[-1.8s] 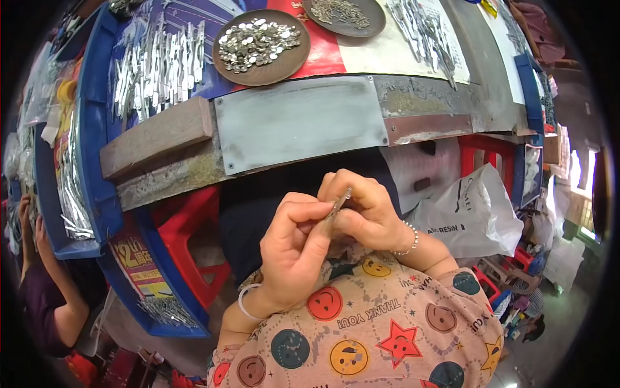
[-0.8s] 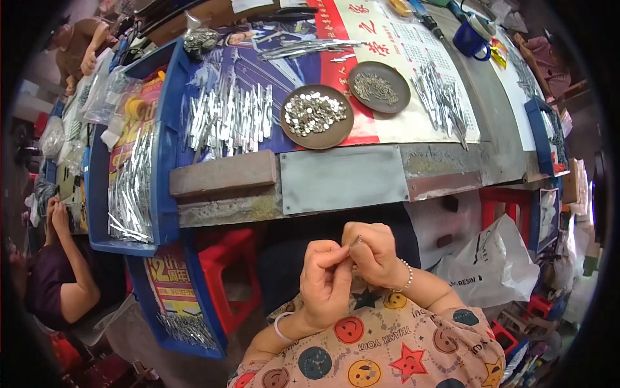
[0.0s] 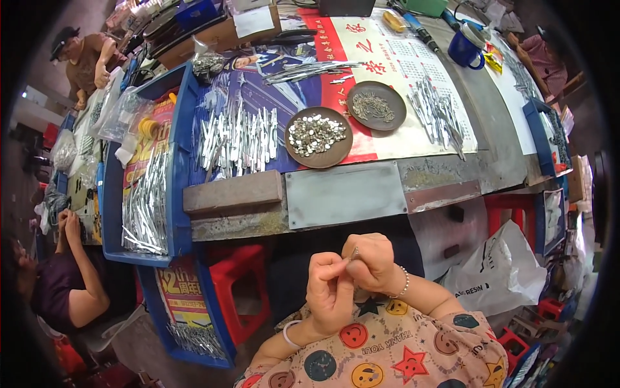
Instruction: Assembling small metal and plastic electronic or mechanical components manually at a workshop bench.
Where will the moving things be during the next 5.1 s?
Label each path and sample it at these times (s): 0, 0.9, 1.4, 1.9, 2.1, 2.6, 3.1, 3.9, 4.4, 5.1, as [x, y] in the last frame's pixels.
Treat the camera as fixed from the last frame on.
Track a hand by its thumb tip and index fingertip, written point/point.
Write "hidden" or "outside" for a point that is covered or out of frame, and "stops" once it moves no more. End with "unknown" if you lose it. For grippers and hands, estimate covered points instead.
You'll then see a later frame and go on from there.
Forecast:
brown dish of shiny metal discs: [319, 137] [319, 137] [319, 137] [319, 137] [319, 137] [323, 136] [325, 139] [342, 130] stops
dark dish of small metal pins: [376, 106] [376, 106] [376, 106] [376, 106] [376, 106] [380, 121] [387, 137] [403, 130] stops
slim silver metal handle: [352, 257] [359, 233] [364, 232] [245, 128] [243, 115] hidden hidden hidden hidden hidden
short silver metal lever: [341, 81] [341, 81] [341, 81] [341, 81] [341, 81] [341, 81] [341, 81] [335, 82] [365, 113] [419, 185]
left hand: [348, 271]/[345, 263] [355, 255]/[354, 233] [362, 252]/[357, 243] [240, 157]/[239, 153] [242, 136]/[240, 133] [292, 122]/[290, 113] [310, 112]/[309, 109] [329, 88]/[325, 83] [346, 94]/[337, 90] [411, 177]/[417, 159]
right hand: [339, 262]/[351, 260] [352, 239]/[359, 239] [360, 236]/[364, 238] [386, 147]/[385, 99] [375, 143]/[362, 76] [388, 158]/[367, 93] [390, 170]/[381, 107] [411, 124]/[409, 103] [412, 169]/[407, 141] [422, 202]/[426, 193]

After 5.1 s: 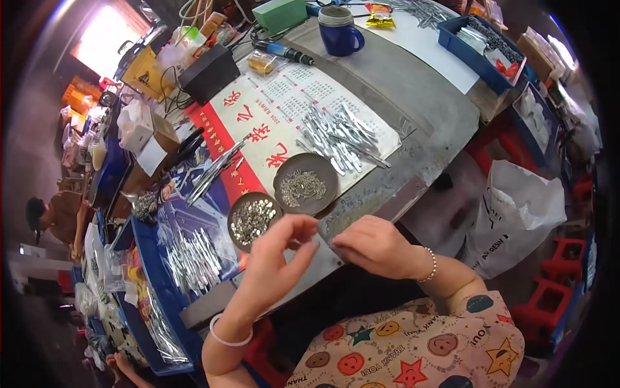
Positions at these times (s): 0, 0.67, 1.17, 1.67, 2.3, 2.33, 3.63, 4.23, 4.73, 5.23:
slim silver metal handle: hidden hidden [366, 150] [333, 221] [273, 329] [270, 331] [300, 338] [303, 346] [311, 343] [319, 341]
short silver metal lever: [327, 243] hidden hidden hidden [306, 317] [304, 321] [305, 336] [307, 342] hidden hidden
left hand: [312, 244]/[312, 222] [363, 148]/[368, 142] [361, 166]/[362, 160] [346, 194]/[339, 189] [280, 333]/[281, 326] [276, 334]/[277, 328] [298, 345]/[293, 336] [305, 347]/[299, 342] [313, 346]/[307, 340] [320, 343]/[312, 339]
right hand: [345, 251]/[341, 243] [345, 246]/[343, 235] [344, 245]/[343, 234] [354, 238]/[350, 228] [305, 320]/[305, 319] [304, 325]/[304, 324] [311, 335]/[304, 334] [317, 339]/[310, 337] [330, 344]/[323, 340] [320, 345]/[332, 337]

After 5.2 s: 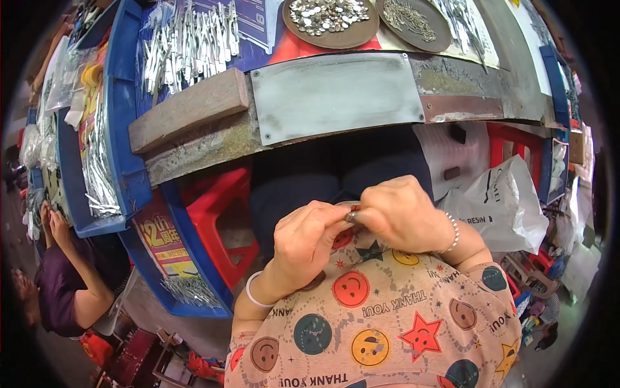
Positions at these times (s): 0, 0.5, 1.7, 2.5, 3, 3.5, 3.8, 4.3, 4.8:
slim silver metal handle: [349, 217] [360, 195] [341, 182] [330, 171] [333, 172] [340, 165] [231, 23] [229, 21] hidden
left hand: [345, 221]/[343, 210] [346, 211]/[352, 196] [340, 196]/[327, 184] [328, 197]/[318, 186] [332, 197]/[323, 188] [334, 183]/[328, 167] [228, 30]/[229, 28] [229, 36]/[227, 18] [366, 152]/[375, 139]
right hand: [355, 223]/[369, 217] [364, 188]/[360, 191] [333, 169]/[351, 151] [335, 179]/[348, 176] [340, 184]/[351, 177] [376, 164]/[362, 168] [380, 178]/[381, 169] [489, 70]/[494, 66] [478, 48]/[477, 43]

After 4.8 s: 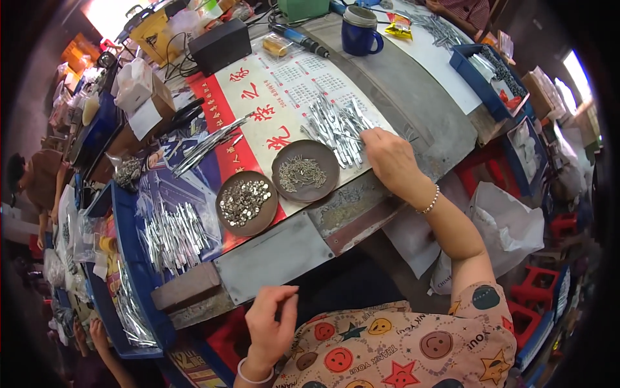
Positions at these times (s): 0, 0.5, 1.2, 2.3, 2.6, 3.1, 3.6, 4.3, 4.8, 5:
slim silver metal handle: [362, 134] [300, 285] [273, 312] [268, 309] [289, 312] [307, 322] [298, 320] [272, 318] [286, 335] [288, 336]
short silver metal lever: hidden hidden hidden hidden [300, 287] [306, 308] hidden hidden [288, 327] [290, 330]
left hand: [292, 298]/[292, 290] [300, 283]/[305, 263] [274, 309]/[276, 292] [269, 311]/[278, 297] [286, 316]/[294, 303] [303, 325]/[311, 319] [302, 324]/[303, 313] [277, 320]/[285, 318] [281, 338]/[288, 333] [282, 340]/[290, 335]
right hand: [374, 148]/[371, 144] [324, 297]/[318, 287] [392, 157]/[389, 141] [259, 192]/[255, 185] [301, 290]/[293, 279] [308, 297]/[304, 298] [304, 322]/[290, 301] [296, 320]/[287, 317] [291, 325]/[290, 321] [292, 329]/[292, 324]

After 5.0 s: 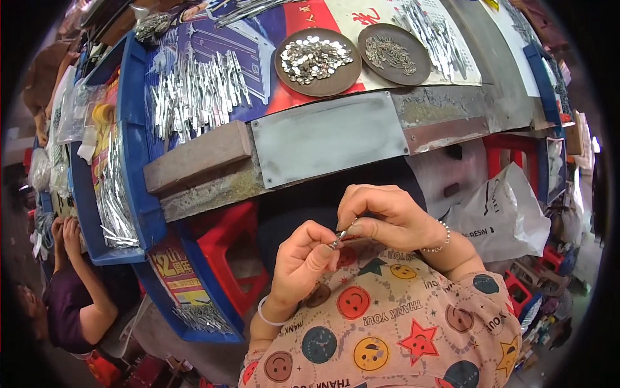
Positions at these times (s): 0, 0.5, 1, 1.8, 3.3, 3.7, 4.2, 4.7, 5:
slim silver metal handle: [333, 243] [334, 242] [340, 238] [352, 244] [277, 197] [289, 202] [306, 210] [314, 205] [320, 194]
left hand: [327, 248]/[332, 242] [325, 243]/[334, 240] [334, 241]/[335, 238] [357, 253]/[350, 246] [280, 193]/[281, 196] [286, 211]/[288, 205] [311, 229]/[300, 211] [317, 230]/[305, 212] [322, 227]/[308, 211]
right hand: [349, 232]/[348, 225] [350, 231]/[348, 225] [351, 235]/[351, 228] [349, 237]/[357, 239] [324, 248]/[329, 236] [325, 237]/[331, 227] [308, 222]/[312, 213] [303, 213]/[313, 213] [308, 209]/[319, 205]

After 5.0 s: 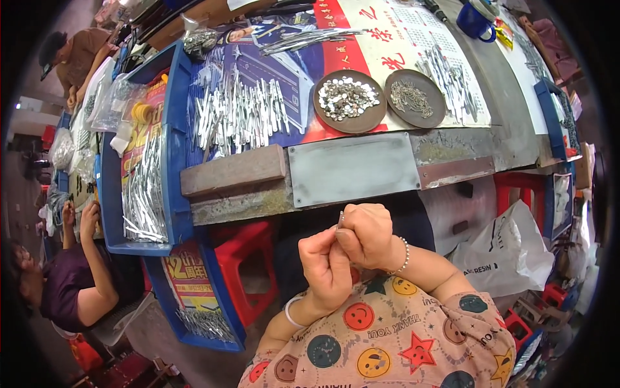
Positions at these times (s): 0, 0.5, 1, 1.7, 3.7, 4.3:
slim silver metal handle: [341, 220] [322, 160] [304, 110] stops
left hand: [340, 248]/[330, 233] [254, 109]/[252, 106] [155, 97]/[155, 98] [132, 115]/[135, 114] [122, 117]/[120, 116] [104, 117]/[104, 117]
right hand: [331, 231]/[339, 229] [395, 185]/[391, 189] [395, 191]/[393, 194] [387, 198]/[393, 202] [375, 190]/[383, 193] [375, 192]/[381, 193]

